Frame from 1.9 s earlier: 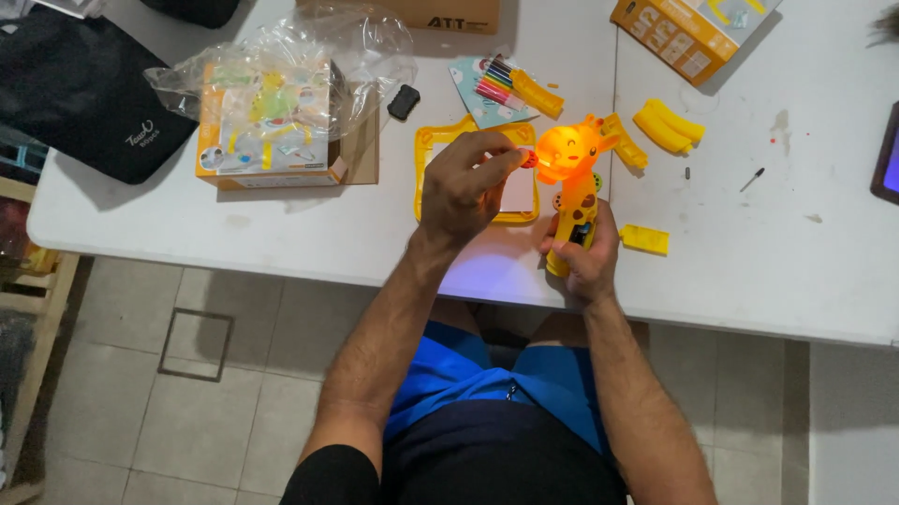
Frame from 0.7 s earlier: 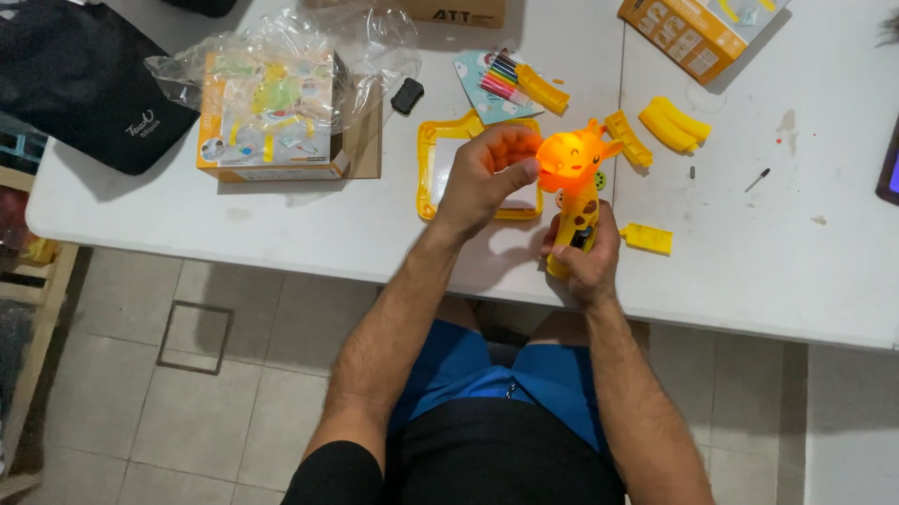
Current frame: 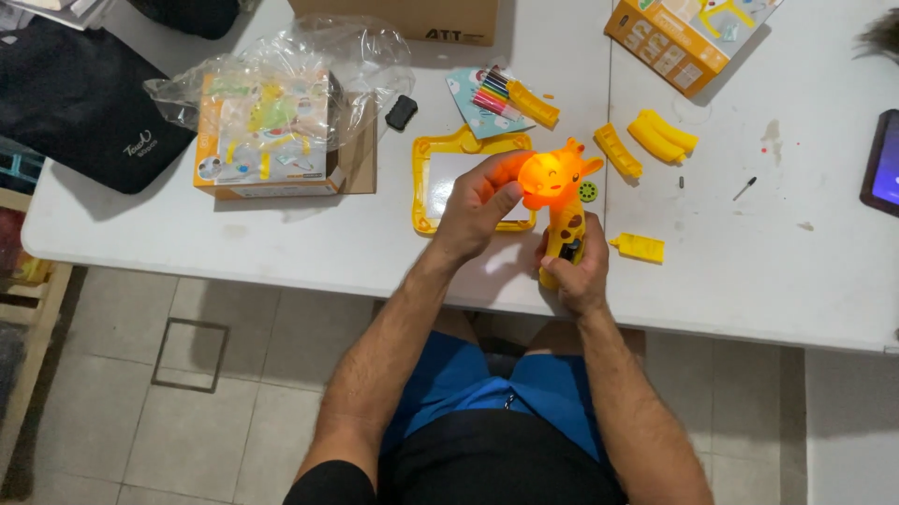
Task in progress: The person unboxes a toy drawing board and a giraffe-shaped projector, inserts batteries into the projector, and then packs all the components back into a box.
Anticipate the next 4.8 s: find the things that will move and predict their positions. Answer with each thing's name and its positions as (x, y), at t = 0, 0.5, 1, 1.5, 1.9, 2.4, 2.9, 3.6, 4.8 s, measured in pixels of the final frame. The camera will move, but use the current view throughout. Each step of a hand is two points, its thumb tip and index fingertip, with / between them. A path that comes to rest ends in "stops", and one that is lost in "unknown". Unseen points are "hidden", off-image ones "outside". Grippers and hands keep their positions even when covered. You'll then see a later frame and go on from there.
yellow giraffe projector: (565, 210) (545, 210) (571, 210) (540, 221) (542, 222) (542, 225) (545, 204) (548, 201) (532, 210)
yellow drawing board: (471, 184) (471, 184) (471, 184) (471, 184) (471, 184) (471, 184) (471, 184) (470, 205) (439, 180)
black and blue batteries: (569, 251) (558, 251) (562, 247) hidden hidden hidden (546, 244) (554, 244) (550, 252)
left hand: (518, 187)/(533, 157) (525, 167)/(536, 134) (459, 252)/(459, 245) (467, 228)/(463, 203) (490, 206)/(498, 179) (489, 209)/(498, 187) (486, 209)/(489, 189) (481, 254)/(483, 255) (453, 230)/(457, 241)
right hand: (543, 258)/(557, 224) (529, 246)/(550, 220) (530, 232)/(572, 212) (520, 242)/(550, 221) (529, 248)/(547, 225) (528, 249)/(544, 228) (519, 234)/(553, 216) (529, 240)/(555, 216) (523, 250)/(545, 226)

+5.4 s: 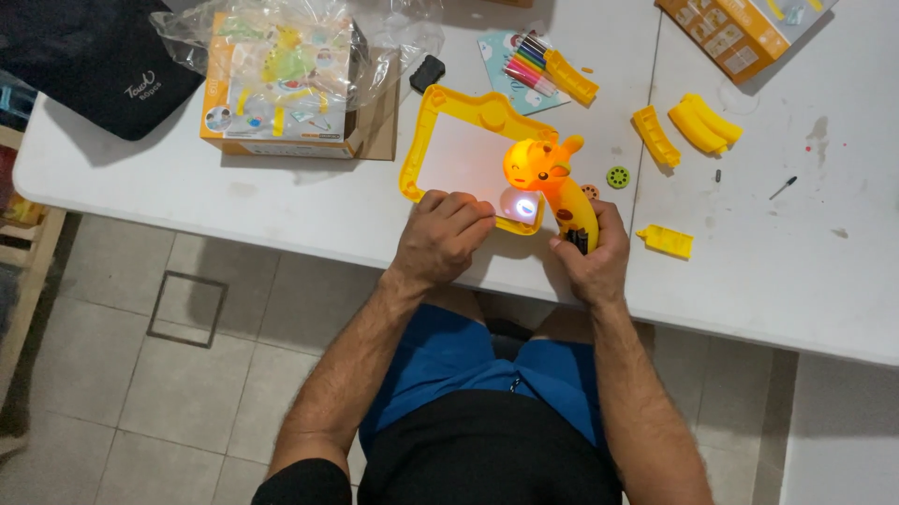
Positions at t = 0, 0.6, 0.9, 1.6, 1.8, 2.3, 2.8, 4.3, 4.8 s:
yellow giraffe projector: (563, 195) (563, 195) (562, 195) (563, 195) (562, 195) (566, 194) (597, 193) (598, 194) (592, 191)
black and blue batteries: (577, 240) (577, 240) (576, 241) (577, 242) (576, 242) (579, 240) (604, 234) (606, 233) (597, 236)
left hand: (495, 221)/(490, 227) (492, 220)/(489, 225) (486, 216)/(485, 223) (497, 225)/(494, 230) (498, 224)/(493, 230) (487, 212)/(489, 219) (519, 202)/(517, 187) (569, 194)/(554, 131) (572, 188)/(532, 132)
right hand: (551, 236)/(574, 212) (551, 238)/(573, 213) (553, 239)/(573, 213) (550, 237)/(573, 212) (551, 237)/(574, 211) (555, 237)/(577, 212) (578, 240)/(587, 208) (579, 242)/(586, 207) (570, 240)/(586, 208)

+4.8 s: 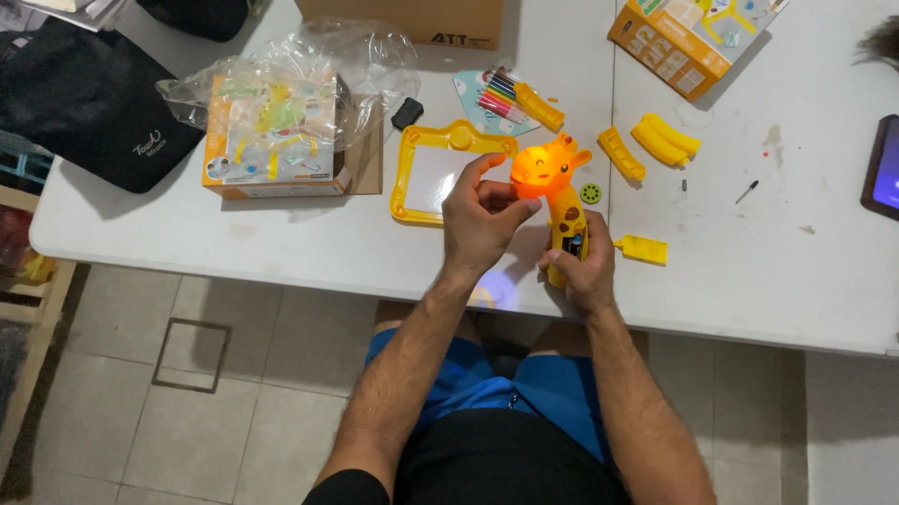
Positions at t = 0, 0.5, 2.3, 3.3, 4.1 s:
yellow giraffe projector: (562, 206) (545, 197) (633, 130) hidden hidden
black and blue batteries: (572, 247) (552, 243) (627, 172) hidden hidden
left hand: (541, 205)/(502, 157) (507, 207)/(463, 145) (520, 214)/(523, 183) unknown
right hand: (548, 254)/(561, 223) (533, 241)/(557, 211) (607, 176)/(615, 141) unknown

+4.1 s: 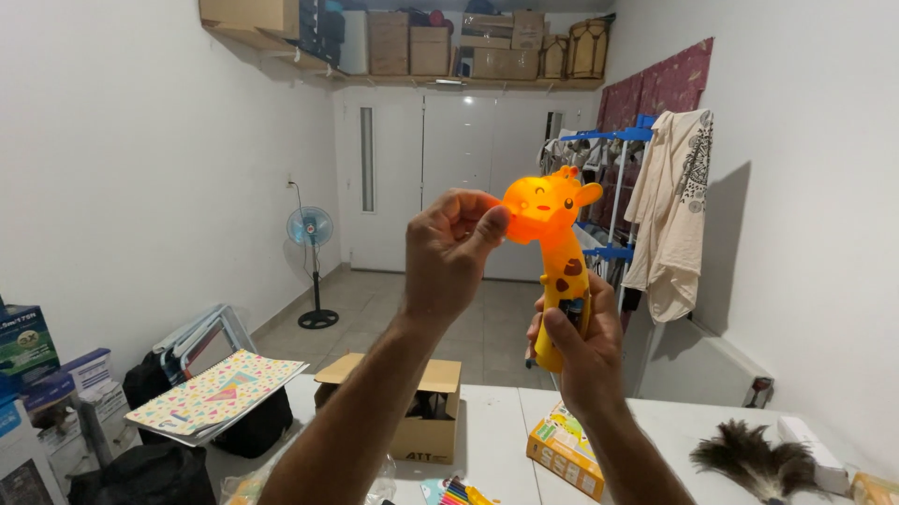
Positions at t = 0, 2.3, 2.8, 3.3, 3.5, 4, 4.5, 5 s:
yellow giraffe projector: (560, 257) hidden hidden outside outside outside outside outside
black and blue batteries: (572, 313) hidden hidden outside outside outside outside outside
right hand: (551, 308)/(565, 270) outside outside outside outside outside outside outside

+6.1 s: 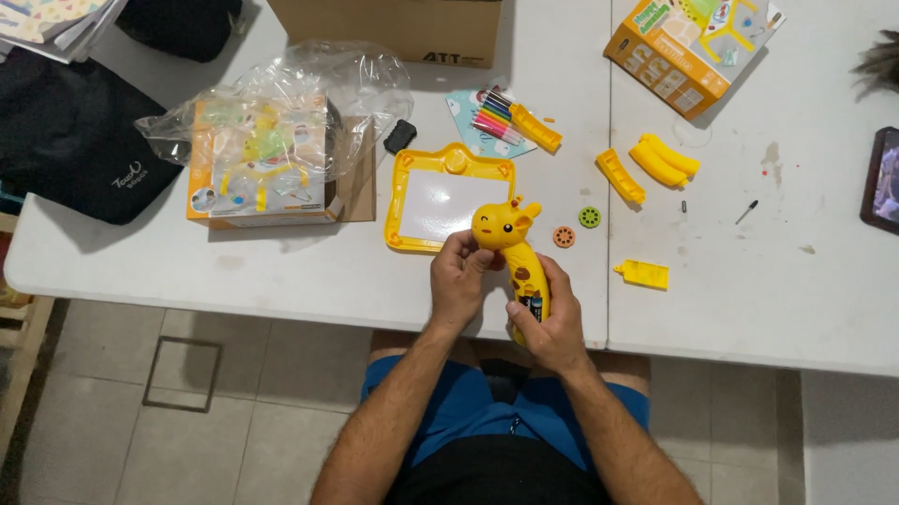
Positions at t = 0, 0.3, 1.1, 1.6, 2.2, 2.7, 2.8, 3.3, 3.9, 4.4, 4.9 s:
yellow giraffe projector: (518, 261) (519, 261) (521, 259) (526, 262) (527, 319) (552, 331) (553, 332) (549, 337) (558, 350) stops
red slide disc: hidden hidden hidden hidden (527, 286) (569, 301) stops
left hand: (491, 248)/(485, 235) (490, 246)/(490, 234) (499, 249)/(488, 250) (510, 258)/(482, 249) (537, 320)/(518, 244) (565, 344)/(556, 265) (565, 348)/(554, 268) (567, 348)/(551, 264) (569, 347)/(546, 258) stops
right hand: (510, 302)/(537, 255) (510, 303)/(538, 254) (513, 301)/(532, 252) (526, 302)/(516, 265) (552, 314)/(556, 272) (557, 316)/(574, 296) (559, 321)/(575, 301) (556, 319)/(570, 309) (563, 323)/(577, 310) (565, 319)/(580, 300) (556, 320)/(563, 300)

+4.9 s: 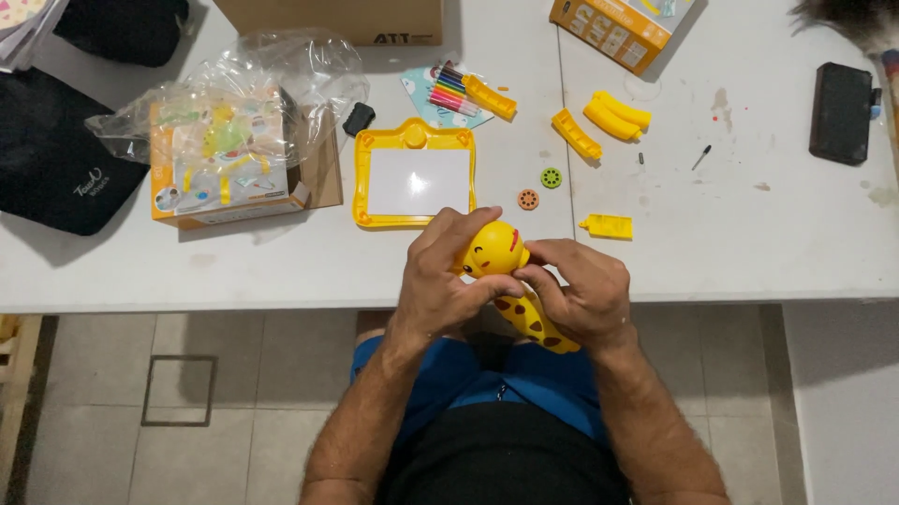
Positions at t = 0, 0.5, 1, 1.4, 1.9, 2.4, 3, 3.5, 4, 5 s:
yellow giraffe projector: (517, 299) (487, 340) (469, 364) (454, 363) (452, 303) (469, 241) (446, 234) (172, 299) (507, 165) (471, 163)
red slide disc: (515, 240) (520, 289) (524, 313) (524, 315) (553, 192) stops
black and blue batteries: hidden hidden hidden hidden hidden hidden (473, 280) (290, 264) (412, 250) (510, 239)
left hand: (524, 289)/(497, 207) (516, 336)/(515, 259) (507, 353)/(526, 288) (497, 353)/(516, 302) (452, 288)/(437, 228) (431, 220)/(378, 183) (425, 246)/(465, 227) (245, 307)/(164, 222) (519, 197)/(487, 155) (454, 181)/(485, 185)
right hand: (513, 265)/(519, 245) (526, 297)/(520, 282) (522, 316)/(530, 314) (531, 317)/(543, 314) (565, 230)/(570, 230) (526, 295)/(547, 252) (483, 329)/(497, 298) (633, 216)/(596, 199) (539, 209)/(497, 199) (548, 210)/(511, 210)

